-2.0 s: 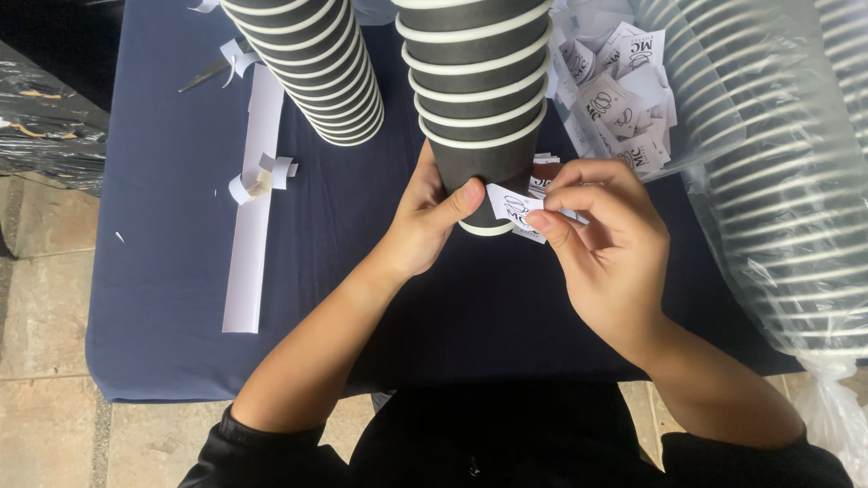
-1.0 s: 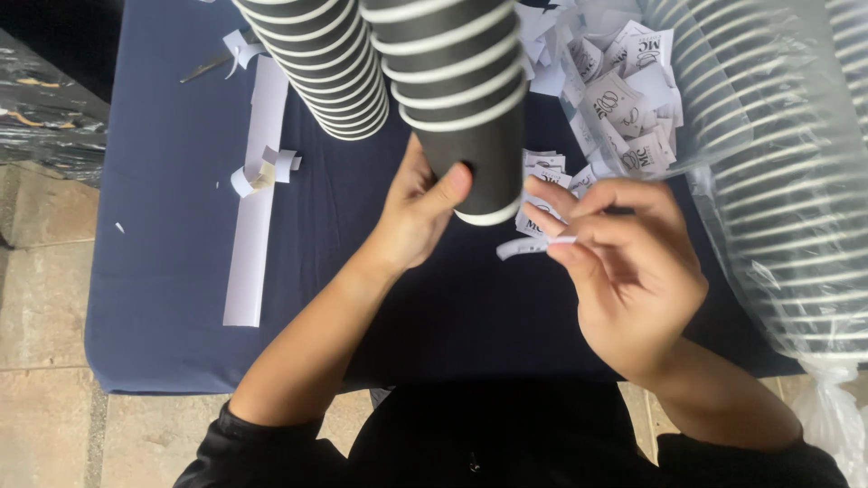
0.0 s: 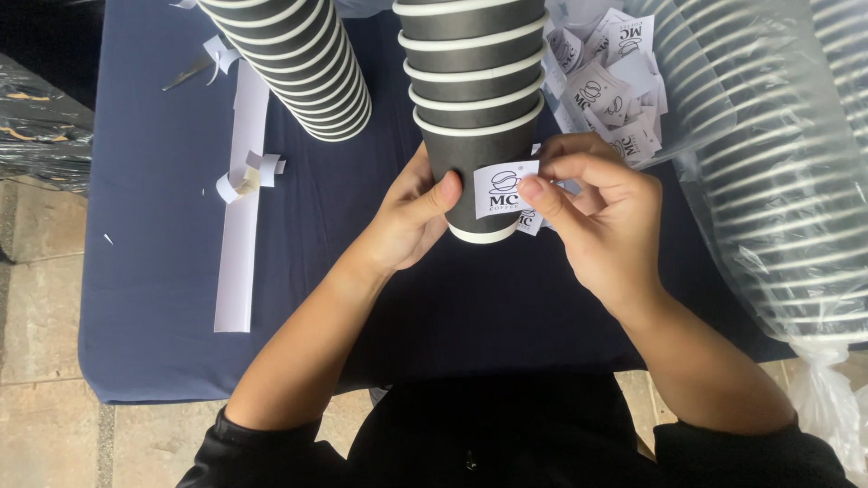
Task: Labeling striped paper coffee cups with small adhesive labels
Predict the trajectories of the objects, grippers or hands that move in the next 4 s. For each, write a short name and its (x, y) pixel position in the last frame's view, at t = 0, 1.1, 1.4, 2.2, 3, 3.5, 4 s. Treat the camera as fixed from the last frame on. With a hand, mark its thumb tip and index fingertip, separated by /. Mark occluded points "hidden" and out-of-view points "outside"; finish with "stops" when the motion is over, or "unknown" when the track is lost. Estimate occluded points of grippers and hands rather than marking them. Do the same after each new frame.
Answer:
short stack of black paper cups: (475, 81) (480, 77) (479, 74) (584, 116) (524, 220) (556, 107) (463, 63)
black paper cup with white rim: (480, 179) (495, 190) (495, 191) (483, 218) (303, 52) (621, 25) outside
white MC logo label: (505, 190) (512, 198) (520, 191) hidden (417, 45) hidden hidden
left hand: (456, 181)/(477, 126) (479, 189)/(490, 124) (476, 187)/(484, 123) (523, 239)/(483, 125) (365, 131)/(263, 18) (548, 282)/(472, 7) (476, 167)/(428, 72)
right hand: (525, 184)/(529, 178) (529, 161)/(556, 148) (474, 208)/(562, 127) (502, 218)/(549, 119) (544, 314)/(517, 177) (522, 225)/(534, 117) (522, 220)/(528, 173)

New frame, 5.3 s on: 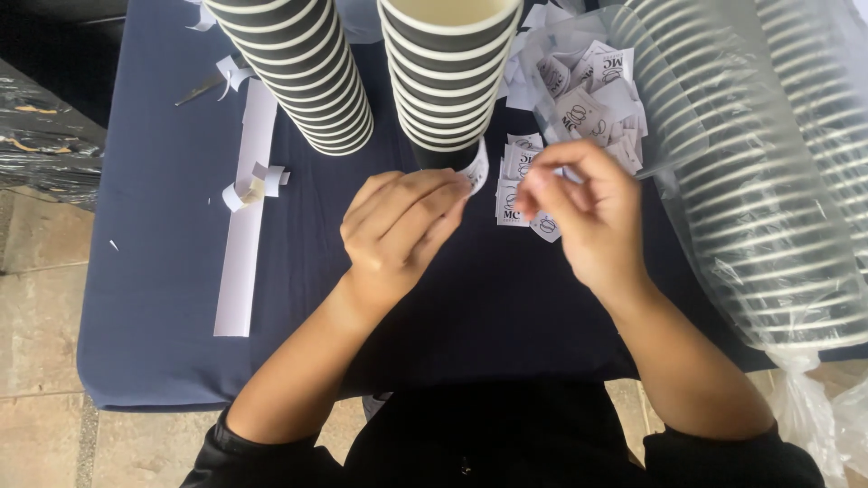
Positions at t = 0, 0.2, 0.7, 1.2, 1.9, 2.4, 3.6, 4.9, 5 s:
white MC logo label: (475, 168) (476, 170) (477, 175) (478, 176) (477, 176) (480, 176) (465, 156) (512, 183) (525, 162)
left hand: (471, 198)/(467, 192) (478, 201)/(475, 196) (484, 208)/(487, 202) (487, 208)/(487, 204) (487, 209)/(487, 206) (486, 208)/(486, 206) (446, 182)/(444, 190) (497, 242)/(477, 203) (474, 178)/(386, 109)
right hand: (537, 173)/(531, 168) (490, 210)/(488, 199) (493, 204)/(493, 196) (495, 205)/(495, 196) (497, 207)/(494, 201) (497, 206)/(497, 198) (562, 58)/(555, 56) (538, 175)/(528, 169) (551, 155)/(543, 150)

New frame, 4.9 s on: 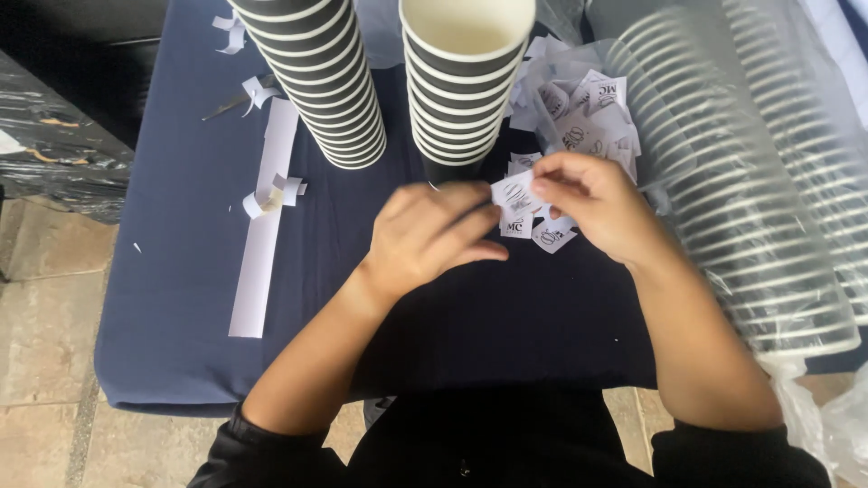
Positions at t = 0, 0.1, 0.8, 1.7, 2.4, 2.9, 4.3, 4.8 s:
short stack of black paper cups: (458, 92) (458, 92) (479, 87) (478, 97) (487, 106) (498, 114) (501, 119) (636, 151)
black paper cup with white rim: (453, 174) (453, 174) (476, 177) (482, 182) (487, 189) (502, 204) (494, 211) (520, 248)
white MC logo label: (517, 194) (529, 174) (491, 206) (499, 190) (503, 198) (505, 218) (497, 225) (516, 284)
left hand: (504, 243)/(486, 206) (483, 185)/(405, 120) (467, 157)/(473, 129) (473, 165)/(471, 131) (482, 173)/(479, 131) (506, 234)/(474, 148) (530, 253)/(483, 129) (530, 309)/(515, 144)
right hand: (541, 186)/(531, 180) (553, 168)/(546, 163) (502, 200)/(500, 194) (514, 181)/(517, 182) (506, 182)/(526, 193) (536, 190)/(553, 180) (511, 206)/(539, 148) (569, 255)/(580, 144)

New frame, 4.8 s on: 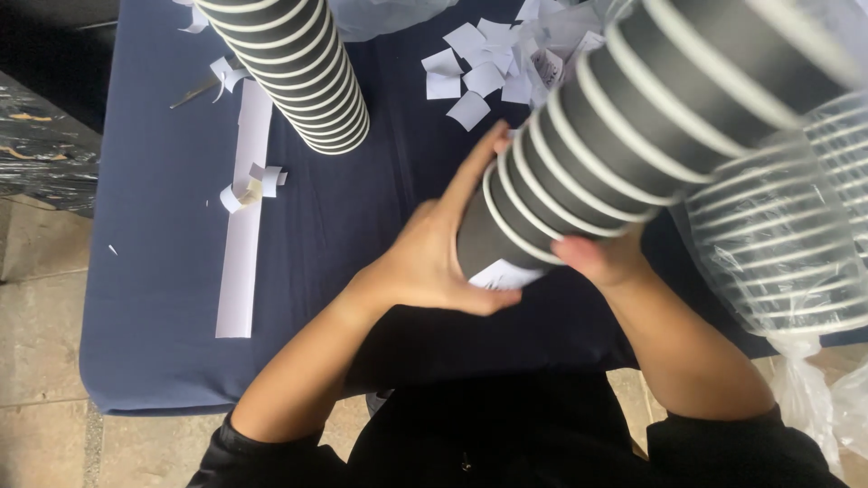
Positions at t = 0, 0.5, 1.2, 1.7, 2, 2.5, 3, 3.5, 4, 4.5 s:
short stack of black paper cups: (624, 129) (664, 107) (467, 204) (441, 107) (425, 95) stops
black paper cup with white rim: (502, 241) (329, 127) (511, 112) (444, 48) (421, 39) stops
black paper cup with white rim: hidden (533, 205) (468, 191) (437, 184) (428, 171) stops
white MC logo label: (502, 277) (384, 174) (498, 175) hidden hidden hidden hidden hidden hidden hidden
white MC logo label: hidden hidden hidden (507, 197) (502, 194) (505, 199) (513, 216) (486, 191) (468, 171) (465, 176)
left hand: (518, 301)/(494, 125) (394, 191)/(354, 126) (509, 186)/(423, 21) (470, 198)/(424, 122) (461, 183)/(397, 94) (468, 218)/(464, 201) (498, 217)/(504, 213) (479, 206)/(466, 175) (473, 205)/(477, 199) (474, 208)/(478, 207)
right hand: (557, 243)/(565, 122) (633, 192)/(560, 110) (465, 251)/(456, 172) (505, 217)/(507, 179) (505, 214)/(508, 178) (511, 194)/(510, 174) (510, 187)/(492, 174) (495, 191)/(492, 181) (482, 199)/(481, 194) (481, 209)/(481, 200)

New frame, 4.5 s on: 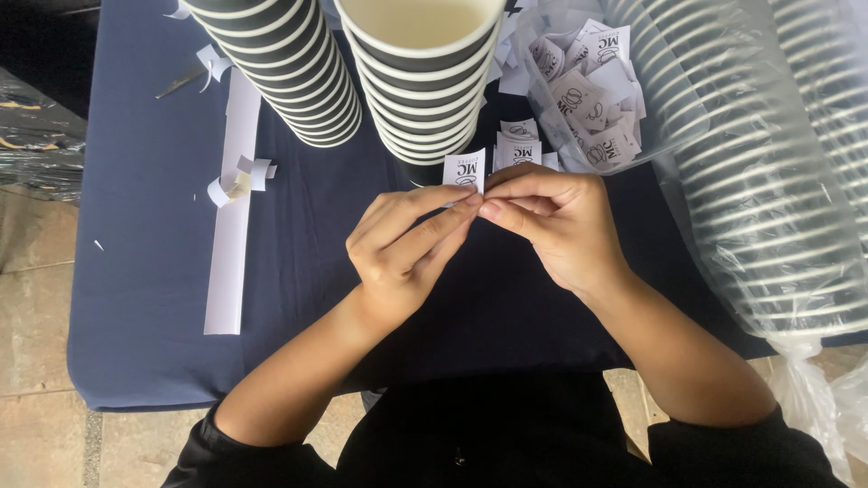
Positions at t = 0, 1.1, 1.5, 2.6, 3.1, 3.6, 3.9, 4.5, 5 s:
short stack of black paper cups: (425, 84) (425, 84) (425, 84) (425, 84) (425, 84) (425, 84) (429, 46) (433, 63) (437, 65)
black paper cup with white rim: (426, 174) (426, 174) (426, 174) (426, 174) (426, 174) (426, 174) (429, 162) (449, 166) (452, 171)
white MC logo label: (464, 172) (467, 172) (464, 173) (482, 201) (460, 175) (519, 153) (503, 167) (468, 176) (463, 177)
left hand: (474, 207)/(478, 206) (474, 206)/(478, 209) (476, 210)/(479, 215) (471, 211)/(477, 206) (437, 179)/(432, 177) (453, 174)/(361, 108) (459, 153)/(428, 100) (437, 143)/(439, 105) (435, 149)/(435, 106)
right hand: (481, 206)/(481, 197) (486, 208)/(487, 199) (489, 210)/(487, 200) (557, 27)/(547, 18) (495, 156)/(495, 140) (527, 152)/(527, 150) (507, 165)/(506, 173) (484, 173)/(493, 183) (480, 173)/(488, 183)

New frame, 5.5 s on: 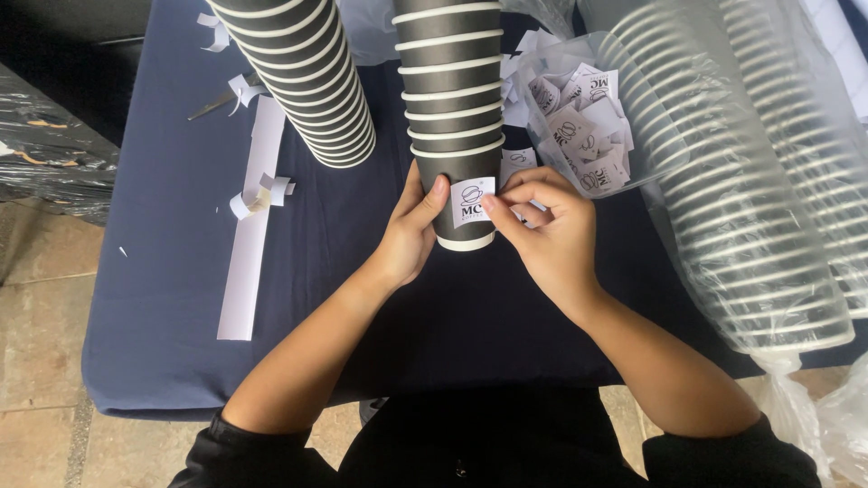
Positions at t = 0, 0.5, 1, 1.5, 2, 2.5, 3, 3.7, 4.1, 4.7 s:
short stack of black paper cups: (452, 103) (450, 107) (439, 110) (503, 117) (610, 166) (683, 143) (471, 198) (446, 105) (450, 93) (450, 93)
black paper cup with white rim: (461, 197) (469, 210) (464, 212) (473, 231) (493, 258) (362, 131) (500, 90) (449, 45) (453, 34) (453, 34)
white MC logo label: (472, 201) (474, 212) (466, 214) (487, 236) (514, 288) (421, 150) (524, 161) hidden hidden hidden
white MC logo label: hidden hidden hidden hidden hidden hidden hidden (501, 208) (519, 187) (491, 193)
left hand: (445, 173)/(445, 135) (436, 189)/(452, 146) (443, 193)/(447, 149) (494, 257)/(466, 145) (539, 297)/(515, 153) (422, 175)/(344, 115) (525, 170)/(443, 15) (472, 201)/(421, 121) (458, 182)/(380, 102) (476, 208)/(482, 199)
right hand: (481, 196)/(495, 210) (513, 179)/(512, 199) (496, 192)/(509, 211) (522, 220)/(540, 136) (516, 244)/(561, 138) (573, 220)/(615, 141) (456, 257)/(475, 180) (500, 220)/(498, 193) (524, 173)/(516, 160) (520, 186)/(514, 183)

